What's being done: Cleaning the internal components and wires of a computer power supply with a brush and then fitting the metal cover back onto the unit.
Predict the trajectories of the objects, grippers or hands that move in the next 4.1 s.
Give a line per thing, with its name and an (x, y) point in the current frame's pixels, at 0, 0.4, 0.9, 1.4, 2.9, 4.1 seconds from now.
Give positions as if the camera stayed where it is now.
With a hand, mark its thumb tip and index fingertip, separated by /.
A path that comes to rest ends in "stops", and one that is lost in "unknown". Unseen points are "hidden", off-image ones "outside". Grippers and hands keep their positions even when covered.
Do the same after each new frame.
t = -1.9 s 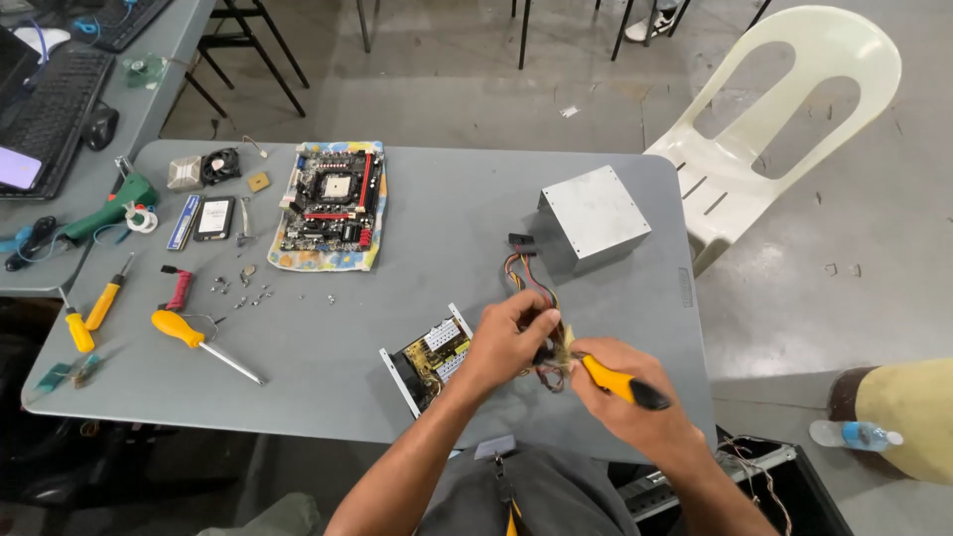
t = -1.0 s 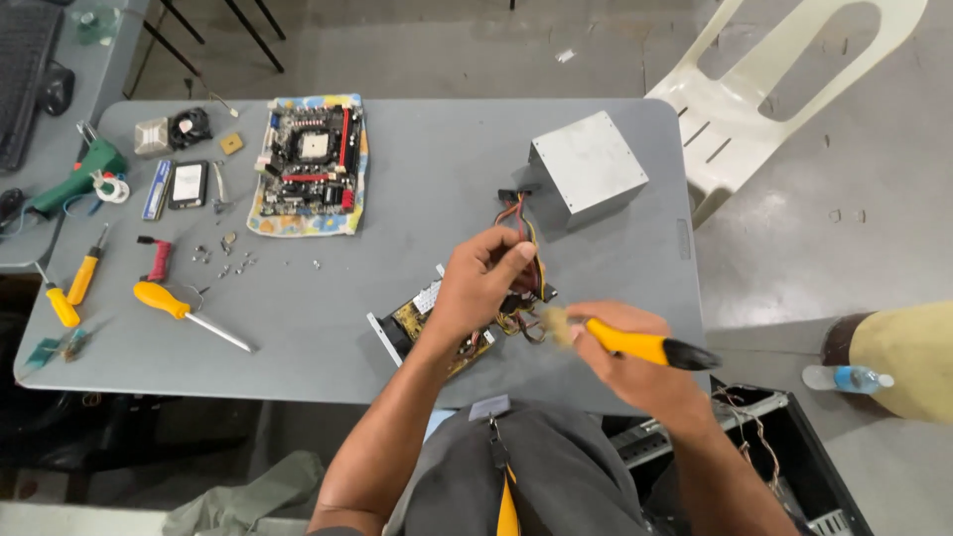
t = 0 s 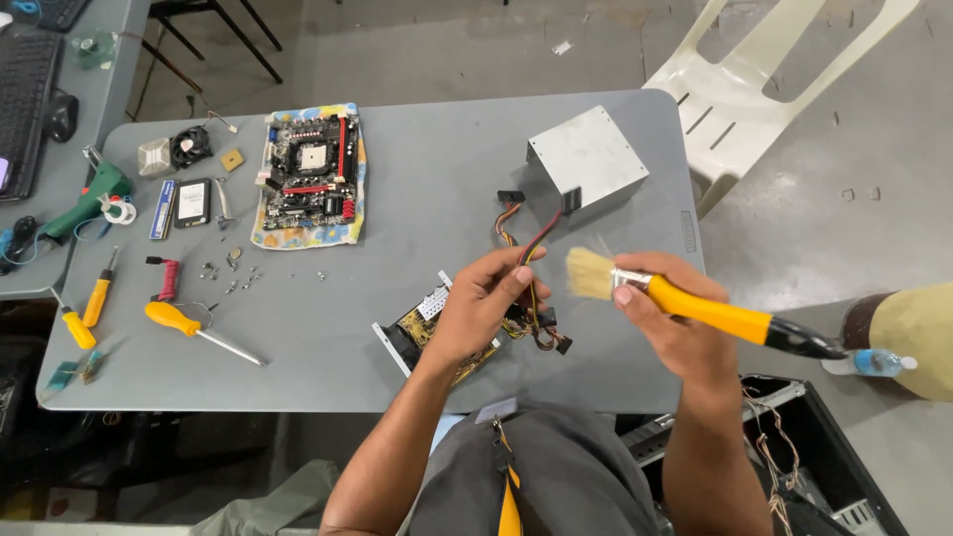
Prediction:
yellow-handled paintbrush: (697, 307) (646, 306) (648, 312) (653, 299) (691, 271) (658, 289)
left hand: (527, 271)/(544, 253) (552, 296)/(557, 285) (556, 298)/(565, 282) (550, 291)/(563, 275) (543, 282)/(543, 252) (527, 276)/(539, 272)
right hand: (621, 289)/(615, 264) (577, 273)/(572, 263) (576, 303)/(567, 285) (573, 286)/(571, 272) (630, 250)/(618, 236) (588, 269)/(582, 264)

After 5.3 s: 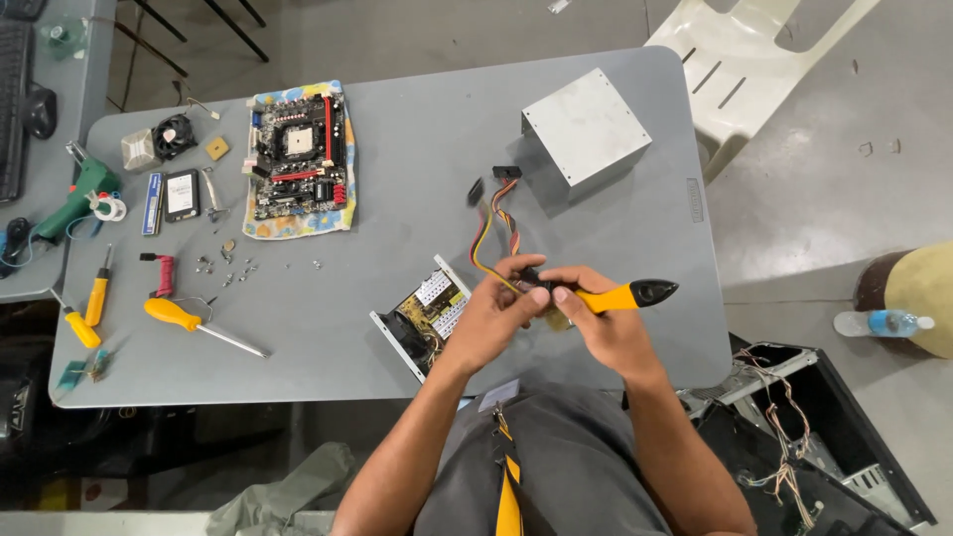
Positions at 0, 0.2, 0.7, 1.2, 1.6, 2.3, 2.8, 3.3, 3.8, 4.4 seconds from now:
yellow-handled paintbrush: (608, 299) (648, 290) (667, 312) (664, 323) (654, 320) (608, 336) (623, 293) (600, 304) (608, 304) (614, 301)
power supply wire bundle: (511, 277) (518, 272) (515, 267) (519, 266) (516, 263) (507, 262) (498, 247) (506, 230) stops
open power supply unit: (424, 320) (424, 320) (424, 320) (424, 320) (424, 320) (431, 322) (441, 330) (447, 327) (438, 330) (438, 330)
left hand: (544, 297)/(540, 261) (532, 286)/(541, 263) (541, 284)/(540, 262) (536, 277)/(535, 257) (524, 274)/(521, 250) (502, 268)/(505, 244) (469, 260)/(472, 255) (434, 283)/(419, 280) (421, 269)/(413, 262) (532, 266)/(517, 234)
right hand: (560, 286)/(544, 278) (600, 268)/(574, 257) (590, 290)/(584, 276) (600, 288)/(594, 278) (594, 300)/(588, 285) (545, 321)/(533, 309) (587, 276)/(585, 276) (574, 282)/(582, 277) stops

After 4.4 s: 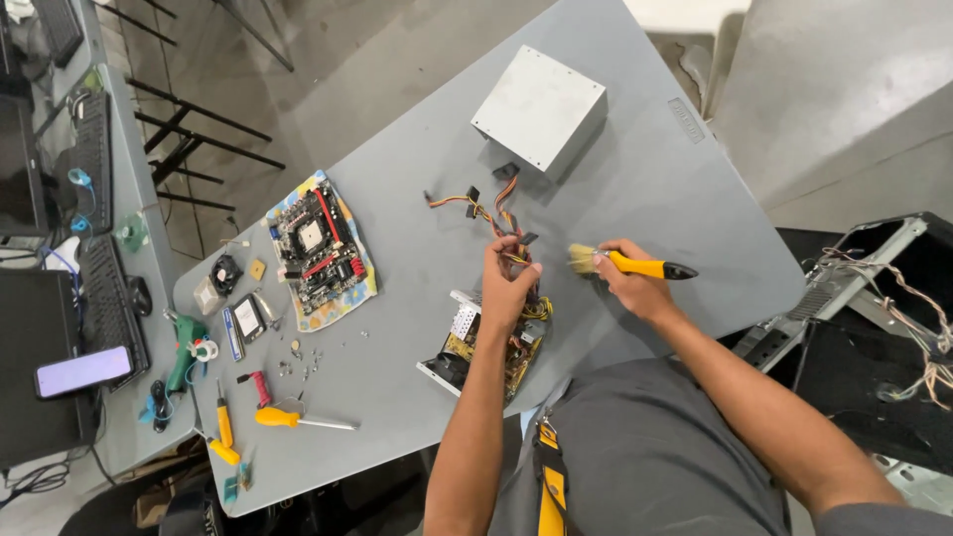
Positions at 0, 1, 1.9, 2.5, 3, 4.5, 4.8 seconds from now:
yellow-handled paintbrush: (631, 266) (632, 247) (611, 251) (600, 243) stops
power supply wire bundle: (511, 241) (507, 266) (499, 262) (500, 267) (498, 279) (516, 275) (515, 277)
left hand: (538, 264)/(515, 239) (468, 266)/(489, 248) (481, 257)/(507, 258) (504, 263)/(512, 261) (481, 260)/(498, 279) (508, 278)/(510, 269) (500, 275)/(509, 273)
right hand: (596, 258)/(600, 253) (597, 244)/(599, 248) (588, 269)/(626, 251) (513, 303)/(514, 282) (524, 296)/(513, 308) (532, 290)/(519, 286) (528, 294)/(520, 292)

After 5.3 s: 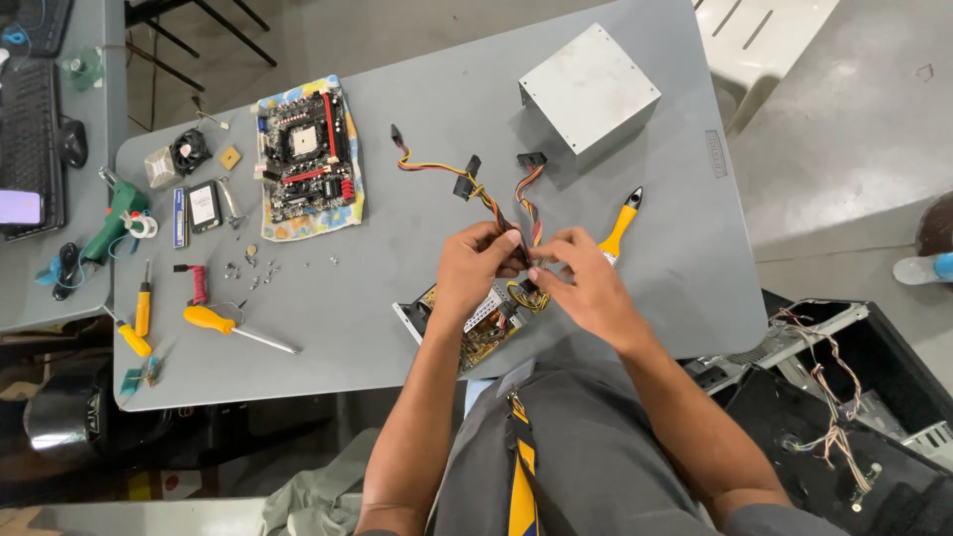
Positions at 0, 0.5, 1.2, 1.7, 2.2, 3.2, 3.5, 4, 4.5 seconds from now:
left hand: (517, 233)/(519, 234) (540, 277)/(534, 247) (539, 255)/(543, 245) (545, 259)/(545, 249) (538, 267)/(544, 260) (543, 278)/(530, 262) (543, 277)/(537, 258) (539, 277)/(540, 257) (539, 261)/(536, 254)
right hand: (534, 271)/(530, 254) (537, 263)/(539, 262) (542, 264)/(537, 247) (549, 251)/(547, 242) (558, 252)/(550, 248) (541, 253)/(541, 251) stops

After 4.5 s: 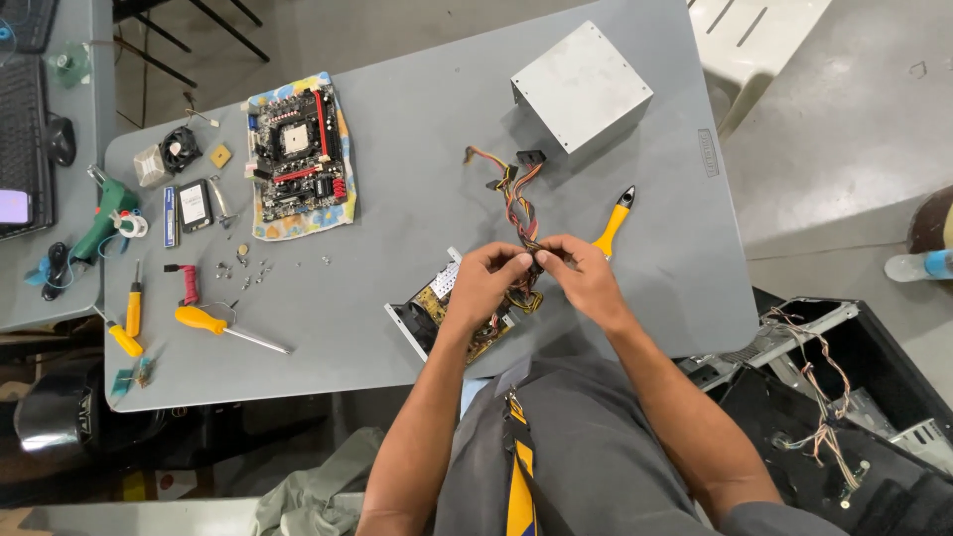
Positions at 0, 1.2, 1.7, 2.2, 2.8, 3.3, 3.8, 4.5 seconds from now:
power supply wire bundle: (529, 241) (528, 245) (516, 251) (517, 248) (523, 248) (518, 252) (514, 247) (516, 220)
left hand: (530, 261)/(528, 254) (519, 267)/(510, 256) (522, 267)/(516, 241) (518, 257)/(507, 239) (538, 269)/(542, 247) (537, 274)/(539, 254) (531, 250)/(537, 235) (536, 217)/(541, 256)
right hand: (539, 251)/(533, 249) (535, 260)/(532, 252) (517, 287)/(524, 252) (532, 260)/(530, 254) (553, 253)/(556, 272) (548, 256)/(551, 273) (581, 261)/(608, 246) (579, 260)/(607, 241)

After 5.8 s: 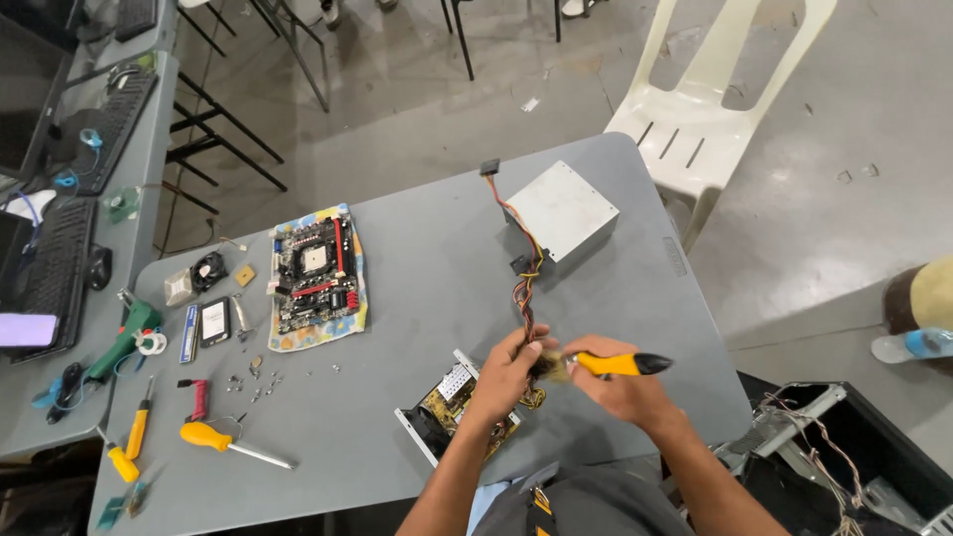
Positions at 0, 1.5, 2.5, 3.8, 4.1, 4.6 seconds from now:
yellow-handled paintbrush: (605, 363) (581, 345) (597, 348) (582, 369) (582, 377) (556, 383)
power supply wire bundle: (527, 319) (516, 323) (505, 327) stops
left hand: (537, 343)/(549, 331) (509, 333)/(536, 320) (506, 336)/(522, 318) (501, 336)/(536, 331) (503, 331)/(537, 328) (499, 324)/(532, 321)
right hand: (577, 363)/(563, 353) (542, 342)/(539, 329) (558, 330)/(551, 315) (541, 365)/(530, 358) (539, 364)/(532, 355) (518, 375)/(511, 371)

